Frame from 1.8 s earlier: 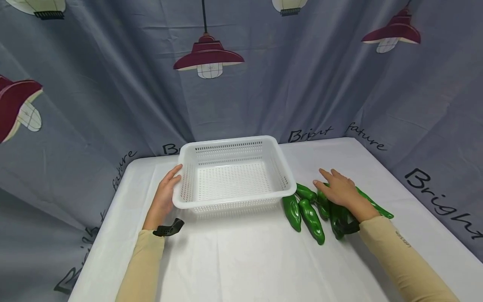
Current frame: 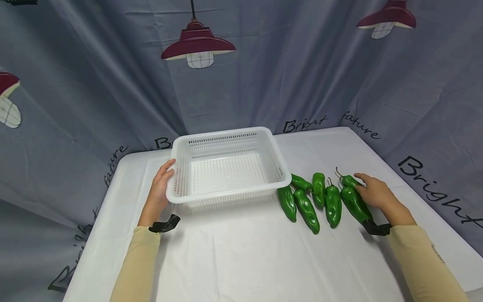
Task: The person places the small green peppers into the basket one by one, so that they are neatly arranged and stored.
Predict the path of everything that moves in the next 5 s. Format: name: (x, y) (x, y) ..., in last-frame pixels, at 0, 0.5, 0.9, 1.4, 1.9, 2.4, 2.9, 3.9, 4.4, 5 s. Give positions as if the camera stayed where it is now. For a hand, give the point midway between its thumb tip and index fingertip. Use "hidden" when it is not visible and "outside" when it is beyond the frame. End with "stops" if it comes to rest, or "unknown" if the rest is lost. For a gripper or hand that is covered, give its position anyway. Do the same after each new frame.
small green pepper: (358, 186) (358, 186) (358, 188) (358, 189) (361, 185) (359, 179) (348, 170) (298, 152) (273, 150) (246, 153)
right hand: (363, 181) (361, 182) (360, 182) (362, 179) (364, 176) (364, 169) (356, 162) (307, 141) (281, 139) (253, 142)

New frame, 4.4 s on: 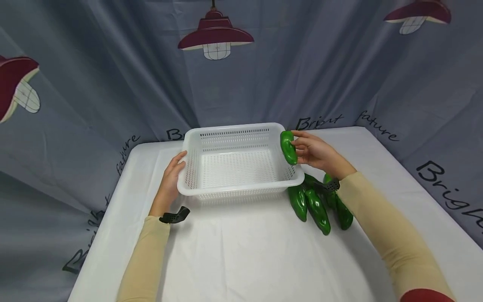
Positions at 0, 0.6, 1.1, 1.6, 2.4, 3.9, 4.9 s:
small green pepper: (288, 148) (260, 149) (237, 154) (225, 155) (216, 162) (218, 172) (218, 172)
right hand: (296, 136) (266, 139) (242, 144) (229, 146) (219, 155) (220, 162) (313, 137)

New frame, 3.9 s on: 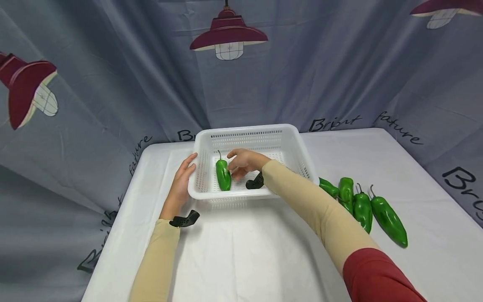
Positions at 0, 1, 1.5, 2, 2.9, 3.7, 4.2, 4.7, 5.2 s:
small green pepper: (389, 221) (389, 221) (389, 221) (389, 221) (389, 221) (392, 224) (389, 221) (387, 213) (380, 194)
right hand: (231, 164) (329, 141) (391, 165) unknown

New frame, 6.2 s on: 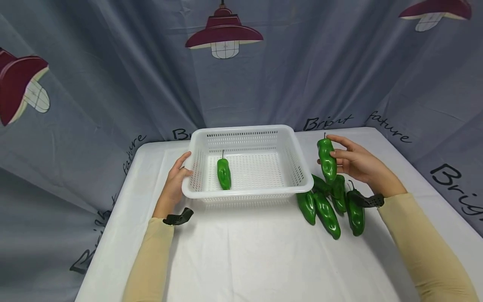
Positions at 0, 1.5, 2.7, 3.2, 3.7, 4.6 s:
small green pepper: (328, 160) (244, 157) (240, 172) (237, 172) stops
right hand: (334, 145) (247, 145) (240, 163) stops

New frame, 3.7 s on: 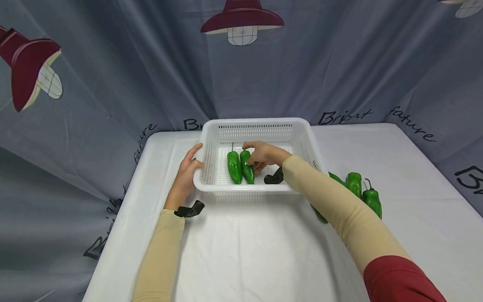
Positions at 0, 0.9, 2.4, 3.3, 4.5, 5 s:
right hand: (249, 157) (249, 156) (319, 139) (387, 179) (377, 197) (372, 198)

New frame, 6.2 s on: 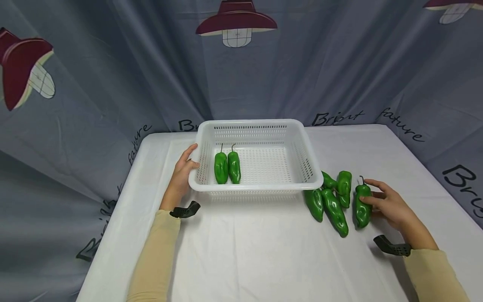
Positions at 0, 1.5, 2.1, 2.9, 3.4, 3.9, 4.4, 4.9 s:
small green pepper: (363, 206) (356, 167) (316, 148) (263, 151) (253, 156) (250, 158) (248, 160) (246, 162)
right hand: (369, 190) (367, 153) (324, 133) (265, 138) (254, 145) (252, 147) (249, 149) (247, 152)

